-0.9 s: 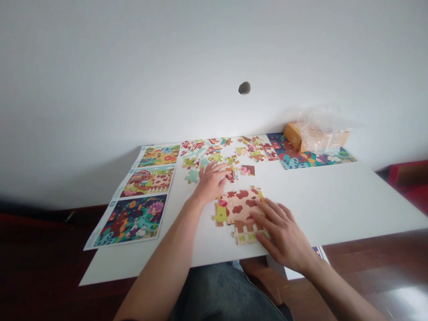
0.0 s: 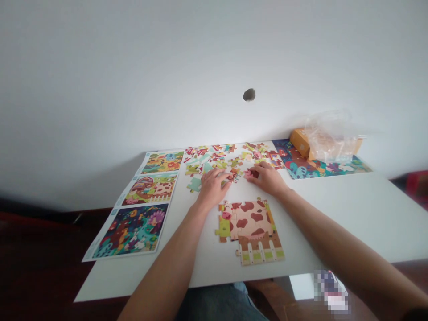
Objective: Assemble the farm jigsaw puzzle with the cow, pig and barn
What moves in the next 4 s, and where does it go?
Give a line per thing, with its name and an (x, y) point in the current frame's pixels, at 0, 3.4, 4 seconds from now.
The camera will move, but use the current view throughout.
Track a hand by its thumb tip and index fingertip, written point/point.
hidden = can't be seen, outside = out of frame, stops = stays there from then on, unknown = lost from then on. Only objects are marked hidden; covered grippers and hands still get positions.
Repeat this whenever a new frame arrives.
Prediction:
left hand: (229, 182)/(230, 176) (214, 175)/(214, 169) (223, 183)/(229, 181)
right hand: (249, 178)/(250, 171) (257, 179)/(249, 172) (250, 183)/(248, 181)

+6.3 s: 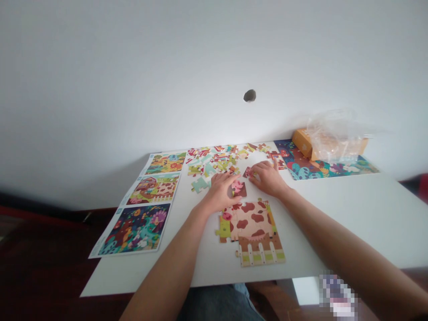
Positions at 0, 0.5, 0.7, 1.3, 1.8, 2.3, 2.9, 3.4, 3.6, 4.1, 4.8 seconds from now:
pink and brown pig puzzle piece: (239, 188) (232, 182) (231, 188) (233, 190) (236, 189) (235, 188) (237, 187) stops
pink and green pig puzzle piece: (249, 172) (248, 176) (249, 178) (254, 184) (249, 186) (249, 188) (252, 186) (254, 185) (254, 187) (254, 189) (257, 186)
left hand: (238, 196)/(242, 177) (232, 183)/(231, 174) (230, 186)/(236, 181) (233, 191)/(237, 189) (236, 193)/(241, 189) (232, 194)/(235, 186) (221, 187)/(231, 181) (236, 193)/(238, 192) (236, 192)/(239, 189) (230, 187)/(238, 192) (239, 195)/(241, 184)
right hand: (251, 177)/(251, 176) (253, 182)/(246, 172) (253, 185)/(244, 177) (252, 189)/(246, 179) (249, 192)/(243, 184) (247, 193)/(242, 186) (249, 192)/(245, 184) (253, 189)/(248, 182) (254, 191)/(247, 185) (248, 195)/(237, 183) (256, 190)/(254, 177)

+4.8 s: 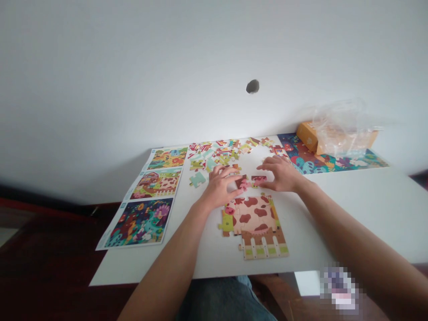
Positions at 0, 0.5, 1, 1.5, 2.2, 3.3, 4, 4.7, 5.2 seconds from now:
assembled cow and fence puzzle section: (255, 225) (255, 225) (255, 225) (255, 225) (266, 234) (295, 210) stops
pink and brown pig puzzle piece: (242, 183) (241, 180) (239, 178) (241, 176) (241, 176) (218, 198) (214, 209) stops
pink and green pig puzzle piece: (259, 181) (257, 183) (258, 182) (252, 184) (251, 187) hidden (230, 217) stops
red, brown and white puzzle piece: (231, 168) (231, 168) (231, 168) (231, 168) (231, 168) hidden (242, 172) (240, 179) (240, 179)
left hand: (241, 190)/(243, 179) (232, 180)/(241, 183) (238, 182)/(242, 179) (238, 178)/(241, 176) (236, 186)/(253, 187) (219, 177)/(230, 168) (216, 173)/(215, 165) (228, 180)/(227, 171) (216, 173)/(211, 165)
right hand: (259, 184)/(256, 171) (257, 184)/(259, 180) (254, 184)/(259, 178) (246, 186)/(248, 179) (254, 262)/(232, 234) (229, 230)/(215, 207) (235, 199)/(233, 183) (253, 174)/(253, 167) (251, 178)/(252, 166)

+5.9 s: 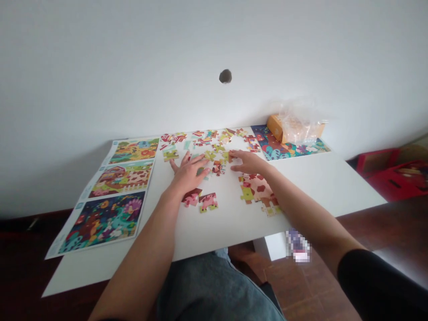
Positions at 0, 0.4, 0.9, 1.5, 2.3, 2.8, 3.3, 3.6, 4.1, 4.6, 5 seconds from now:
lime green and cream puzzle piece: hidden hidden hidden hidden (232, 139) (214, 153) (208, 150) (209, 150) (218, 163) stops
left hand: (208, 169)/(210, 161) (206, 166)/(207, 163) (196, 163)/(199, 157) (208, 168)/(205, 157) (207, 162)/(206, 152) (211, 156)/(208, 156) (206, 155)/(199, 156) (208, 156)/(202, 157) (221, 168)/(218, 171) (220, 169)/(219, 176) (218, 167)/(211, 180)
right hand: (233, 169)/(229, 154) (232, 164)/(229, 161) (225, 161)/(223, 152) (227, 147)/(228, 147) (231, 145)/(232, 140) (244, 178)/(237, 162) (247, 180)/(250, 169) (236, 167)/(242, 163) (227, 168)/(233, 171) (230, 162)/(235, 168) (229, 160)/(237, 168)

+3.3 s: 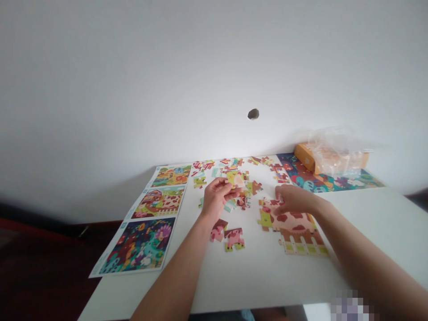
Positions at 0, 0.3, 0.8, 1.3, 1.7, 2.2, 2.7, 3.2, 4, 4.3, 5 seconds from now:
pink and green pig puzzle piece: (234, 239) (234, 239) (234, 239) (234, 239) (234, 239) (234, 239) (234, 240) (240, 254) stops
lime green and cream puzzle piece: (236, 180) (238, 179) (245, 193) (249, 195) (248, 194) (239, 190) (216, 230) (214, 226) (207, 225) stops
red, brown and white puzzle piece: (243, 201) (243, 201) (243, 201) (243, 201) (243, 201) (243, 201) (243, 201) (243, 201) (243, 208) (243, 210) (243, 205)
left hand: (235, 185)/(228, 185) (236, 186)/(230, 186) (249, 200)/(245, 202) (248, 201)/(247, 208) (246, 199)/(239, 212) (234, 187)/(234, 190) (216, 218)/(223, 218) (209, 217)/(215, 216) (236, 209)/(235, 188) (230, 203)/(231, 189) (215, 191)/(215, 184)
right hand: (277, 213)/(278, 200) (264, 198)/(270, 193) (255, 199)/(262, 204) (258, 193)/(264, 200) (257, 192)/(266, 201) (254, 193)/(259, 201) (246, 240)/(235, 235) (245, 230)/(238, 227) (245, 213)/(240, 213) (242, 216)/(238, 215) (246, 208)/(244, 198)

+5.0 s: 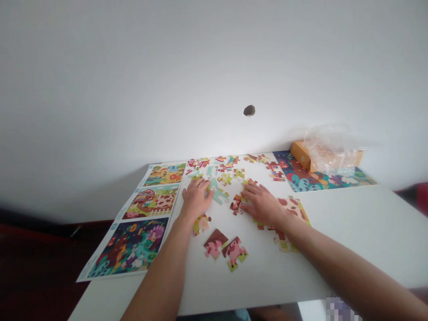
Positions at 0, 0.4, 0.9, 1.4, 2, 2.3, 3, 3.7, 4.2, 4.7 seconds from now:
pink and brown pig puzzle piece: (215, 243) (215, 243) (215, 243) (215, 243) (215, 243) (215, 243) (220, 243) (215, 262) (215, 265) (218, 258)
brown, green and orange puzzle piece: (250, 159) (250, 159) (249, 159) (238, 172) (230, 204) (230, 205) (234, 220) (233, 233) (229, 235) (219, 287)
left hand: (210, 190)/(211, 183) (217, 192)/(215, 183) (219, 193)/(217, 182) (218, 187)/(218, 181) (227, 196)/(223, 199) (225, 195)/(222, 198) (212, 256)/(227, 245) (216, 273)/(213, 251) (217, 258)/(204, 238) (207, 285)/(217, 270)
right hand: (241, 206)/(240, 197) (254, 184)/(252, 182) (249, 162)/(251, 160) (240, 170)/(243, 174) (242, 194)/(243, 213) (244, 195)/(242, 210) (241, 214)/(247, 220) (238, 225)/(245, 230) (234, 227)/(240, 233) (241, 267)/(237, 239)

